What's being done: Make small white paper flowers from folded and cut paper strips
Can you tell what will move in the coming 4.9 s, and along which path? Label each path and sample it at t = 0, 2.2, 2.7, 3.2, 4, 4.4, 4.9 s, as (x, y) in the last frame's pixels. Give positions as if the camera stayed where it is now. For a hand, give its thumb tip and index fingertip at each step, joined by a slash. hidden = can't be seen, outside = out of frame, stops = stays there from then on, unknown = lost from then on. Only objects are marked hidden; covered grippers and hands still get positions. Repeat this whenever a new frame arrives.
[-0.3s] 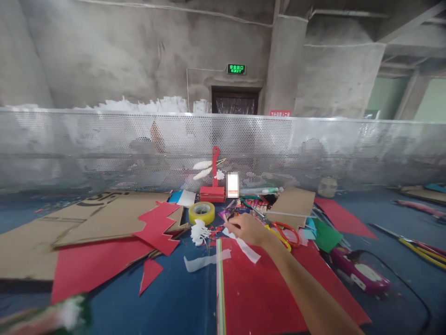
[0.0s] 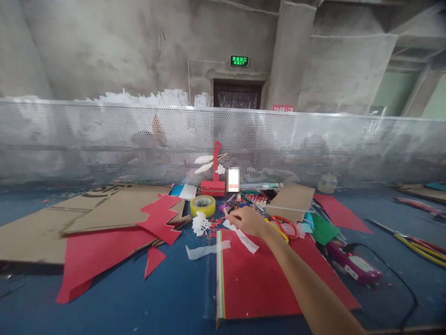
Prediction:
white paper strip: (243, 239) (244, 240) (244, 238) (244, 238) (232, 220) (231, 217) (228, 220)
right hand: (227, 217)/(234, 228) (227, 219)/(234, 230) (233, 218)/(235, 222) (238, 228)/(233, 225) (233, 209)/(232, 204) (231, 209)/(230, 204) (226, 211)/(227, 208)

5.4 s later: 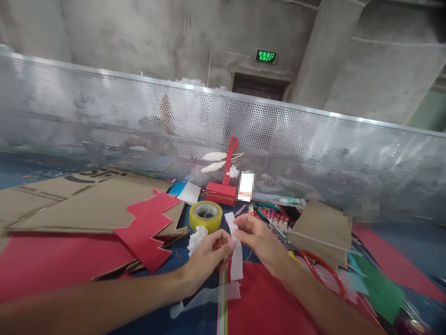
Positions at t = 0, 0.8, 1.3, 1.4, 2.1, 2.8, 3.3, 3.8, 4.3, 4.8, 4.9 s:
right hand: (232, 233)/(233, 225) (233, 231)/(235, 230) (233, 232)/(236, 233) (233, 233)/(235, 233) (232, 232)/(234, 235) (232, 234)/(230, 242) (234, 233)/(234, 235) (234, 233)/(234, 240) stops

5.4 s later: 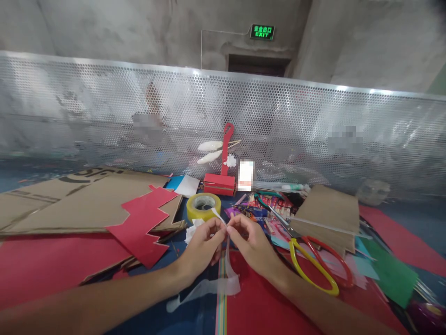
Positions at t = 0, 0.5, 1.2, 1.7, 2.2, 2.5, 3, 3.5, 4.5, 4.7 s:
white paper strip: (227, 242) (227, 242) (226, 242) (227, 243) (225, 243) (226, 236) (229, 236) (229, 236) (227, 226) (225, 228)
left hand: (230, 226)/(224, 235) (231, 227)/(224, 236) (231, 227)/(224, 236) (230, 228)/(224, 234) (230, 227)/(224, 236) (226, 228)/(221, 234) (222, 223)/(218, 229) (230, 226)/(226, 225) (230, 217)/(225, 220) (226, 213)/(222, 215)
right hand: (229, 227)/(229, 232) (231, 228)/(230, 234) (230, 227)/(229, 235) (230, 228)/(230, 235) (231, 229)/(230, 234) (233, 225)/(233, 232) (236, 220)/(237, 228) (230, 227)/(231, 232) (230, 223)/(234, 211) (230, 223)/(231, 212)

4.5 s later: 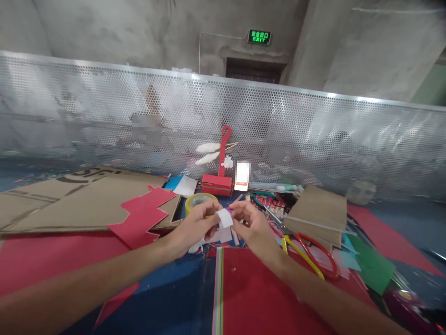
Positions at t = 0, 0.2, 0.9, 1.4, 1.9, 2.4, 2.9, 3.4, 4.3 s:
white paper strip: (224, 223) (222, 225) (223, 217) (233, 211) (255, 222) (238, 244) (233, 240) (236, 235) (236, 237)
white paper strip: (196, 248) (196, 248) (196, 248) (196, 248) (196, 248) (196, 248) (208, 242) (214, 236) (221, 236)
thin white paper layer: hidden hidden hidden (213, 204) (197, 202) (197, 201) (202, 201) stops
left hand: (227, 214)/(223, 217) (224, 211)/(220, 213) (222, 212)/(220, 214) (211, 201)/(209, 203) (198, 193)/(194, 194) (194, 194)/(192, 188) (215, 233)/(211, 230) (215, 235)/(210, 232) (225, 239)/(230, 227)
right hand: (228, 220)/(230, 210) (227, 220)/(228, 210) (227, 221)/(230, 223) (241, 208)/(243, 210) (260, 195)/(262, 197) (229, 224)/(231, 222) (232, 219)/(235, 222) (234, 217)/(236, 218) (233, 218)/(236, 218)

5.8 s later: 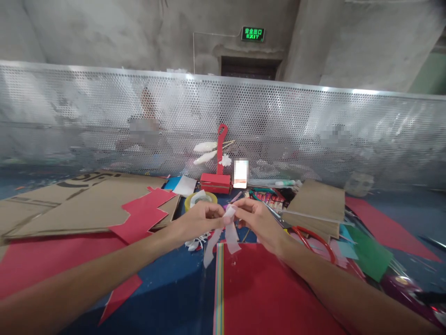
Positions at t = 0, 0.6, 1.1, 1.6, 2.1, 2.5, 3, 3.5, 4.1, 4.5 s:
white paper strip: (231, 233) (229, 234) (227, 234) (232, 215) (228, 227) (227, 228) (233, 227) (237, 240) (238, 252) (236, 250)
white paper strip: (213, 241) (216, 240) (215, 240) (224, 233) (220, 239) (224, 235) (231, 233) (237, 240) (237, 252) (236, 250)
left hand: (234, 222)/(223, 226) (233, 220)/(220, 218) (232, 224)/(225, 216) (236, 226)/(227, 229) (236, 218)/(229, 228) (237, 225)/(227, 231) (237, 235)/(231, 241) (237, 254)/(245, 234) (242, 277)/(249, 280) (217, 231)/(225, 233)
right hand: (231, 209)/(231, 209) (230, 211)/(229, 211) (227, 216)/(226, 214) (238, 200)/(239, 201) (238, 202)/(237, 201) (234, 208)/(237, 207) (241, 202)/(242, 202) (241, 213)/(240, 215) (240, 227)/(238, 228) (242, 224)/(242, 224)

